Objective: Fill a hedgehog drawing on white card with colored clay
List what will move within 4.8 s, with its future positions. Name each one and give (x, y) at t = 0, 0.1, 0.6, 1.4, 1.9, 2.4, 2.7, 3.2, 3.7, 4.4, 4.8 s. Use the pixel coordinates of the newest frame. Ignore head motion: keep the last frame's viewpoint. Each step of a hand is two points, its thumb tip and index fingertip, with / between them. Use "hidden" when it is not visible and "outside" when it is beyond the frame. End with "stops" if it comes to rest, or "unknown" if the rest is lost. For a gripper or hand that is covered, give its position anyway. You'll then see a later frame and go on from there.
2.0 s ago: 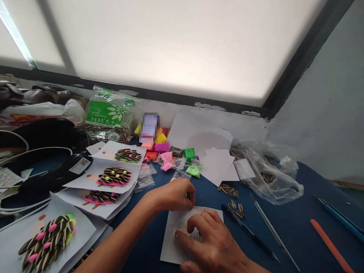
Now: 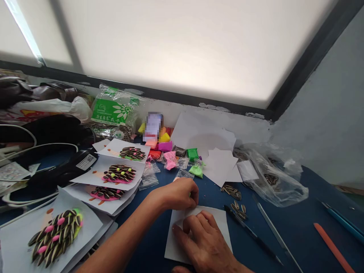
lump of light green clay: hidden hidden hidden hidden hidden hidden hidden (189, 195) (185, 189) stops
left hand: (190, 204)/(196, 209) (190, 204)/(196, 210) (190, 204)/(196, 209) (191, 205)/(196, 209) (191, 204)/(197, 209) (191, 205)/(196, 209) (191, 205)/(195, 207) (190, 205)/(194, 207) (197, 202)/(197, 200) stops
right hand: outside/(175, 230) outside/(174, 229) (176, 271)/(176, 227) outside/(175, 234) outside/(178, 237) (185, 271)/(176, 236) (184, 270)/(177, 229) (179, 267)/(176, 229) (176, 262)/(174, 232) (189, 244)/(177, 234) (179, 251)/(177, 235)

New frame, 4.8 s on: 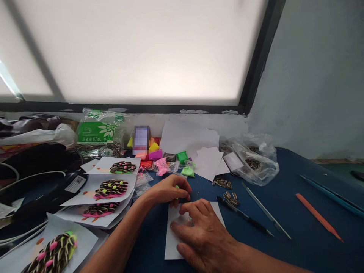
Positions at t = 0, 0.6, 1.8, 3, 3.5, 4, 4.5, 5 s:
left hand: (189, 197)/(191, 196) (188, 210)/(191, 202) stops
right hand: (178, 247)/(175, 233) (202, 226)/(190, 230) (204, 246)/(191, 242) (198, 244)/(186, 237) (202, 243)/(192, 244) (202, 242)/(187, 233) (207, 241)/(192, 233) (213, 227)/(195, 224)

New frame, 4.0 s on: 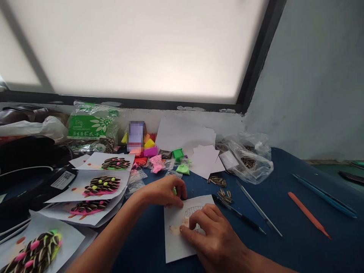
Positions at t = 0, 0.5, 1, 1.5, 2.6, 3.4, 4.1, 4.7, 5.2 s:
right hand: (195, 239)/(180, 231) (200, 239)/(185, 230) (206, 225)/(188, 221) (207, 226)/(189, 226) (201, 233)/(189, 228) (198, 237)/(187, 232) (201, 234)/(189, 229) (200, 234)/(188, 232) (203, 239)/(184, 226)

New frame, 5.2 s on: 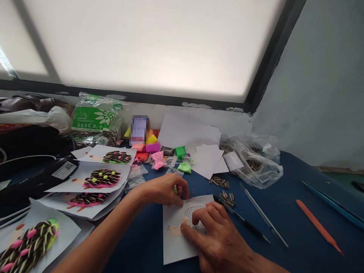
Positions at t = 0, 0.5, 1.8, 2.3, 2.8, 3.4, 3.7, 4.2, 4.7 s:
lump of light green clay: (175, 190) (175, 191) (175, 191) (175, 191) (173, 187) (170, 161) (182, 174) (203, 188) (192, 184)
left hand: (180, 206)/(186, 203) (180, 207)/(186, 203) (181, 205)/(188, 206) (181, 205)/(187, 206) (186, 197)/(187, 196) (180, 160)/(178, 156) (188, 161)/(189, 176) (213, 184)/(210, 187) (201, 174)/(194, 180)
right hand: (202, 242)/(183, 228) (198, 240)/(183, 226) (195, 238)/(186, 235) (206, 233)/(195, 236) (210, 232)/(198, 233) (214, 213)/(202, 208) (212, 221)/(195, 207) (203, 195)/(201, 200) (208, 194)/(197, 178)

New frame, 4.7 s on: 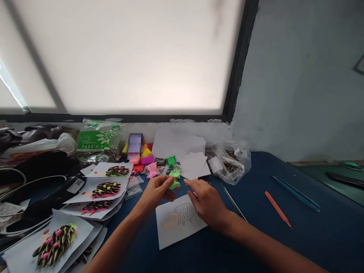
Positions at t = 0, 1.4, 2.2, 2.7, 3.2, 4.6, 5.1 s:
lump of light green clay: (175, 185) (176, 196) (174, 198) (176, 199) (178, 202) (178, 195) (177, 201)
left hand: (179, 176)/(178, 182) (179, 192)/(179, 193) (179, 197)/(175, 195) (183, 199)/(178, 195) (186, 205)/(178, 198) (182, 199)/(178, 200) (184, 206)/(177, 206)
right hand: (188, 191)/(181, 180) (171, 199)/(175, 198) (177, 197)/(176, 202) (175, 201)/(174, 198) (175, 199)/(175, 202) (180, 194)/(175, 202) (178, 195)/(177, 203)

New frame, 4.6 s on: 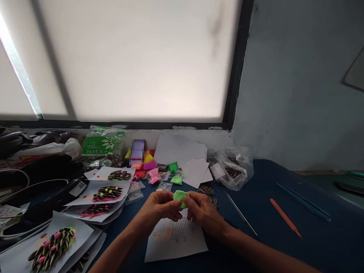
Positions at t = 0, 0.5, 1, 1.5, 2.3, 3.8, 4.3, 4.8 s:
lump of light green clay: (181, 198) (180, 204) (182, 206) (183, 208) (179, 203) (177, 203) (173, 209) (177, 205)
left hand: (185, 201)/(181, 204) (188, 208)/(180, 210) (190, 212)/(184, 212) (188, 203)/(184, 214) (182, 197)/(182, 201) (178, 195)/(176, 196) (183, 195)/(179, 205) (182, 197)/(180, 198)
right hand: (183, 195)/(178, 205) (181, 197)/(180, 207) (182, 196)/(181, 209) (181, 199)/(177, 202) (183, 197)/(182, 205) (176, 208)/(182, 211) (175, 212)/(177, 215) (178, 202)/(182, 209)

